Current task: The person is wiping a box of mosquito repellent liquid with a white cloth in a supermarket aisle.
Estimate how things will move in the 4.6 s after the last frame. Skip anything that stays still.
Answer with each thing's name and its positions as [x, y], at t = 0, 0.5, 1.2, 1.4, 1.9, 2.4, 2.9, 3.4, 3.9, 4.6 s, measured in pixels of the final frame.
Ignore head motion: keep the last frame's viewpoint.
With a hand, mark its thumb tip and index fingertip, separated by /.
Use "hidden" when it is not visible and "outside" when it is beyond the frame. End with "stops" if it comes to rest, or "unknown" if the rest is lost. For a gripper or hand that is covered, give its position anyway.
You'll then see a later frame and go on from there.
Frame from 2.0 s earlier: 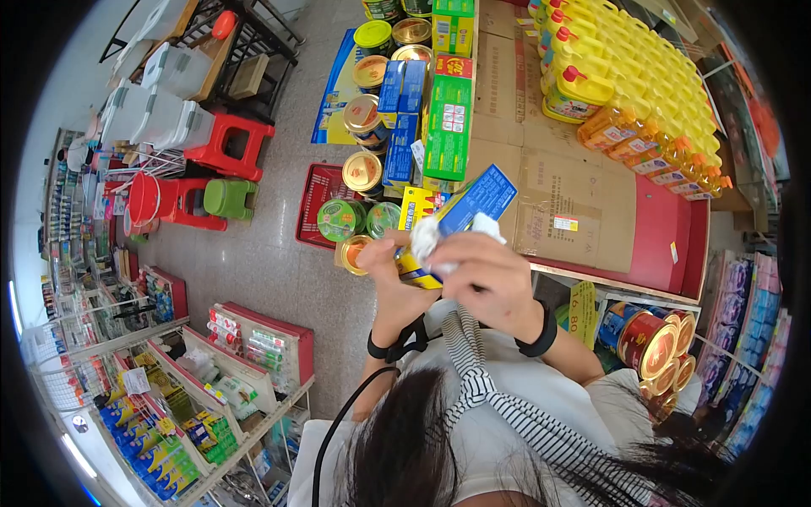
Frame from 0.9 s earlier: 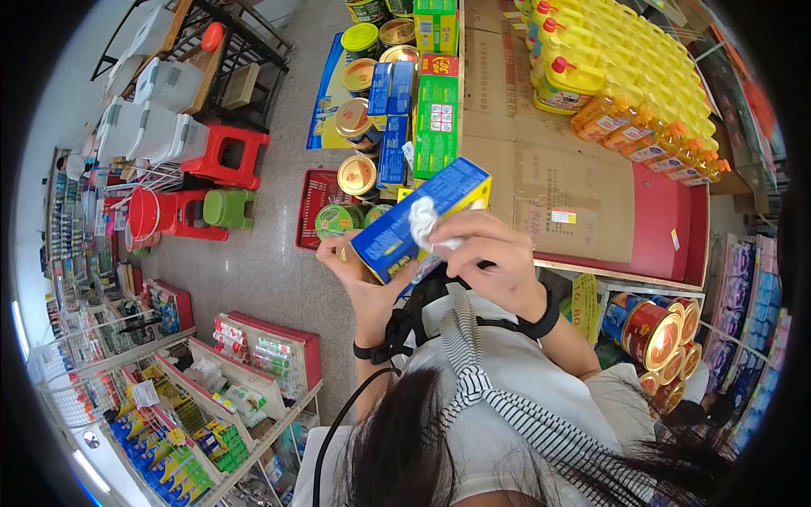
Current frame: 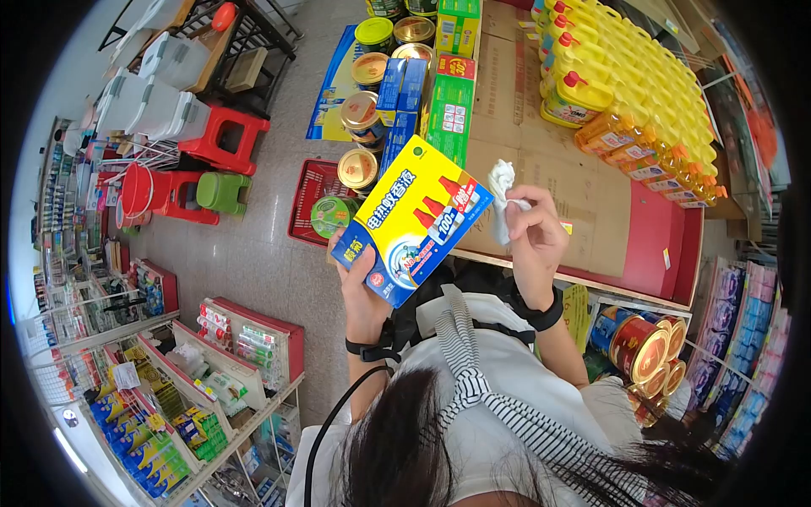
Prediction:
blue and yellow mosquito repellent box: [412, 221] [423, 216] [428, 210] [436, 205] [426, 202] [427, 207] [435, 216] [433, 210] [433, 211] [434, 219]
white cloth: [503, 194] [488, 195] [469, 227] [419, 285] [444, 247] [508, 191] [488, 213] [431, 278] [424, 286] [454, 267]
left hand: [370, 247]/[354, 225] [379, 237]/[389, 216] [370, 230]/[392, 210] [377, 225]/[402, 209] [375, 222]/[396, 201] [375, 225]/[395, 206] [388, 229]/[405, 210] [379, 226]/[405, 211] [374, 229]/[399, 212] [376, 235]/[399, 217]
right hand: [508, 208]/[510, 229] [490, 214]/[497, 227] [461, 255]/[466, 264] [445, 307]/[437, 303] [444, 279]/[441, 285] [489, 221]/[491, 232] [482, 248]/[489, 254] [446, 310]/[441, 307] [435, 322]/[432, 317] [463, 299]/[461, 294]

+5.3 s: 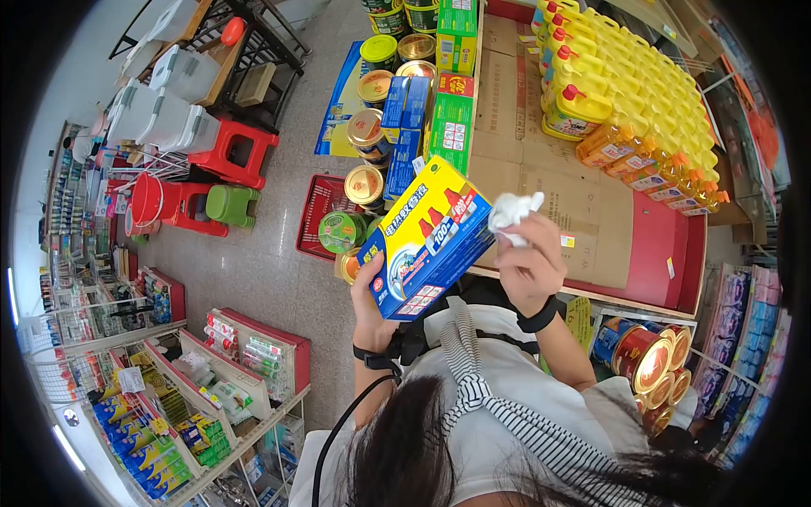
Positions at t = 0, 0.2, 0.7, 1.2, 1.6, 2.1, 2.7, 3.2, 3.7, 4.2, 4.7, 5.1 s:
blue and yellow mosquito repellent box: [427, 237] [431, 235] [432, 221] [428, 222] [428, 219] [419, 236] [517, 250] [517, 239] [500, 256] stops
white cloth: [512, 213] [470, 257] [427, 277] [458, 236] [459, 234] [523, 213] [544, 278] [542, 273] [528, 282] [535, 281] hidden hidden
left hand: [380, 250]/[397, 235] [380, 247]/[401, 232] [381, 235]/[406, 222] [375, 233]/[399, 219] [374, 231]/[401, 216] [380, 256]/[361, 236] [492, 264]/[489, 236] [490, 216]/[482, 197] [468, 210]/[482, 209] [462, 238]/[472, 231] [384, 188]/[383, 175] [404, 162]/[408, 145]
right hand: [497, 237]/[500, 253] [463, 293]/[462, 290] [432, 313]/[428, 309] [454, 274]/[458, 276] [448, 277]/[448, 271] [526, 238]/[522, 231] [579, 233]/[544, 227] [564, 230]/[539, 230] [540, 242]/[526, 241] [535, 251]/[533, 252] [394, 259]/[393, 237] [388, 215]/[386, 182]

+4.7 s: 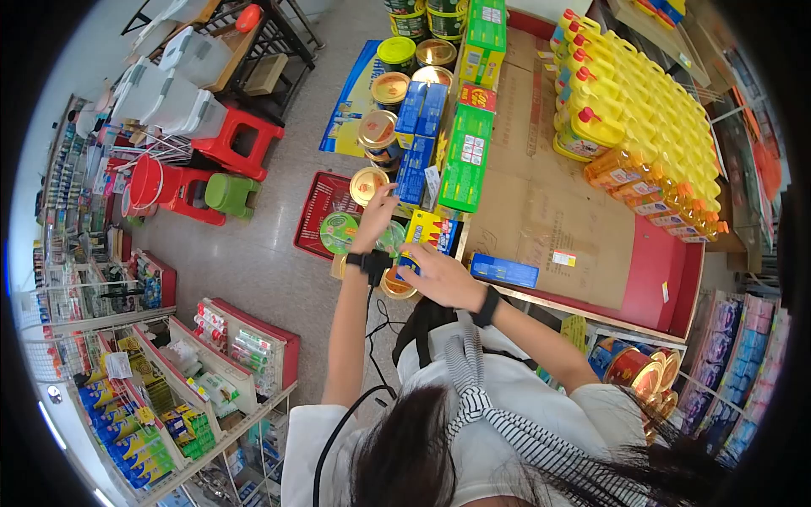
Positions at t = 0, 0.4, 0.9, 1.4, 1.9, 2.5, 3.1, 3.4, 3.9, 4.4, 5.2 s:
blue and yellow mosquito repellent box: [414, 171] [417, 165] [421, 156] [392, 164] [338, 218] [458, 272] [493, 305] [484, 312] [492, 308] [509, 316] [496, 295]
white cloth: hidden hidden hidden hidden hidden [503, 319] [557, 330] [541, 340] [527, 299] [511, 293] [506, 264]
left hand: [396, 195]/[395, 182] [416, 169]/[421, 152] [429, 165]/[430, 155] [401, 166]/[397, 155] [322, 226]/[308, 215] [408, 278]/[360, 224] [335, 291]/[415, 257] [383, 304]/[424, 238] [399, 289]/[440, 241] [433, 290]/[471, 249] [416, 255]/[456, 232]
right hand: [404, 269]/[404, 246] [396, 221]/[397, 188] [403, 214]/[408, 188] [392, 215]/[391, 202] [379, 261]/[347, 256] [489, 295]/[506, 246] [554, 262]/[534, 244] [538, 271]/[524, 244] [545, 329]/[551, 314] [491, 318]/[491, 305] [501, 297]/[501, 295]

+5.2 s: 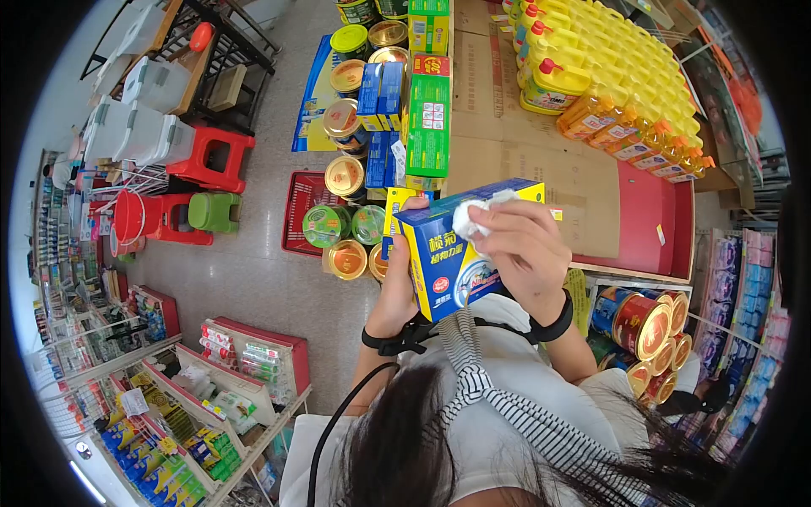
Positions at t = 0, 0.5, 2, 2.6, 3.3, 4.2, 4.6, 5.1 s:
blue and yellow mosquito repellent box: [469, 247] [447, 245] [445, 251] [440, 248] [436, 239] [421, 232] [436, 236] [442, 243]
white cloth: [476, 215] [447, 229] [432, 252] [423, 272] [420, 279] [414, 298] [408, 278] [416, 236]
left hand: [384, 224]/[423, 195] [366, 236]/[403, 201] [367, 244]/[398, 210] [349, 238]/[386, 205] [347, 232]/[379, 199] [336, 229]/[369, 200] [348, 231]/[379, 199] [357, 235]/[392, 205]
right hand: [479, 251]/[477, 249] [457, 260]/[453, 263] [465, 259]/[463, 262] [455, 278]/[453, 285] [451, 309]/[453, 306] [441, 313]/[446, 312] [438, 281]/[444, 285] [451, 249]/[452, 250]

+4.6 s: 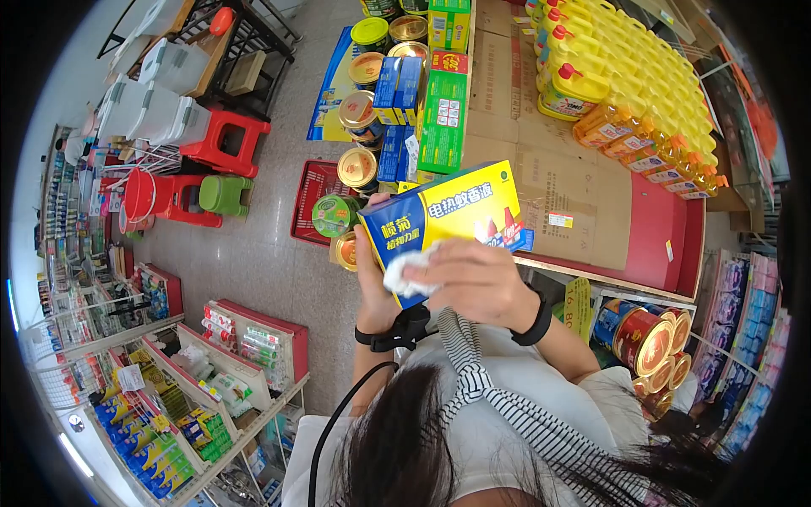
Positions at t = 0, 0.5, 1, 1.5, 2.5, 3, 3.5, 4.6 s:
blue and yellow mosquito repellent box: [441, 232] [447, 240] [434, 246] [427, 234] [421, 236] [422, 234] [411, 227] [422, 200]
white cloth: [409, 273] [420, 231] [497, 189] [458, 239] [460, 249] [468, 237] [476, 233] [397, 270]
left hand: [352, 221]/[386, 191] [362, 226]/[399, 198] [340, 239]/[382, 208] [340, 228]/[373, 203] [335, 230]/[368, 204] [330, 227]/[366, 201] [316, 222]/[352, 192] [330, 211]/[361, 184]
right hand: [440, 278]/[445, 282] [455, 246]/[455, 247] [512, 215]/[509, 216] [471, 282]/[472, 284] [483, 274]/[485, 278] [490, 256]/[493, 261] [498, 249]/[500, 252] [426, 287]/[427, 290]

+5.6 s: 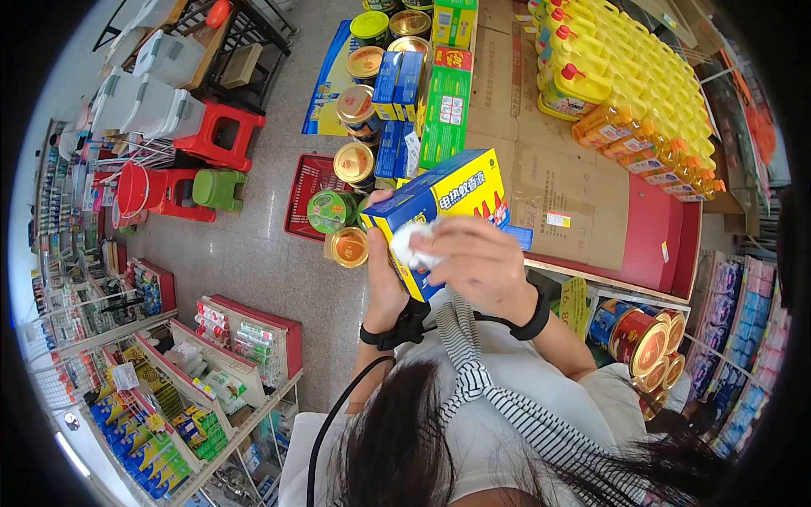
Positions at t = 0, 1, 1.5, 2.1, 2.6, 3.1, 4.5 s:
white cloth: [414, 245] [431, 210] [451, 195] [471, 193] [499, 188] [500, 180] [440, 252]
left hand: [359, 222]/[389, 184] [359, 215]/[393, 184] [355, 207]/[387, 180] [345, 210]/[383, 183] [341, 208]/[383, 182] [339, 213]/[383, 185] [356, 220]/[389, 180]
right hand: [442, 266]/[442, 269] [455, 235]/[456, 236] [475, 213]/[476, 219] [490, 215]/[488, 217] [513, 211]/[511, 216] [520, 202]/[516, 205] [467, 265]/[469, 271]

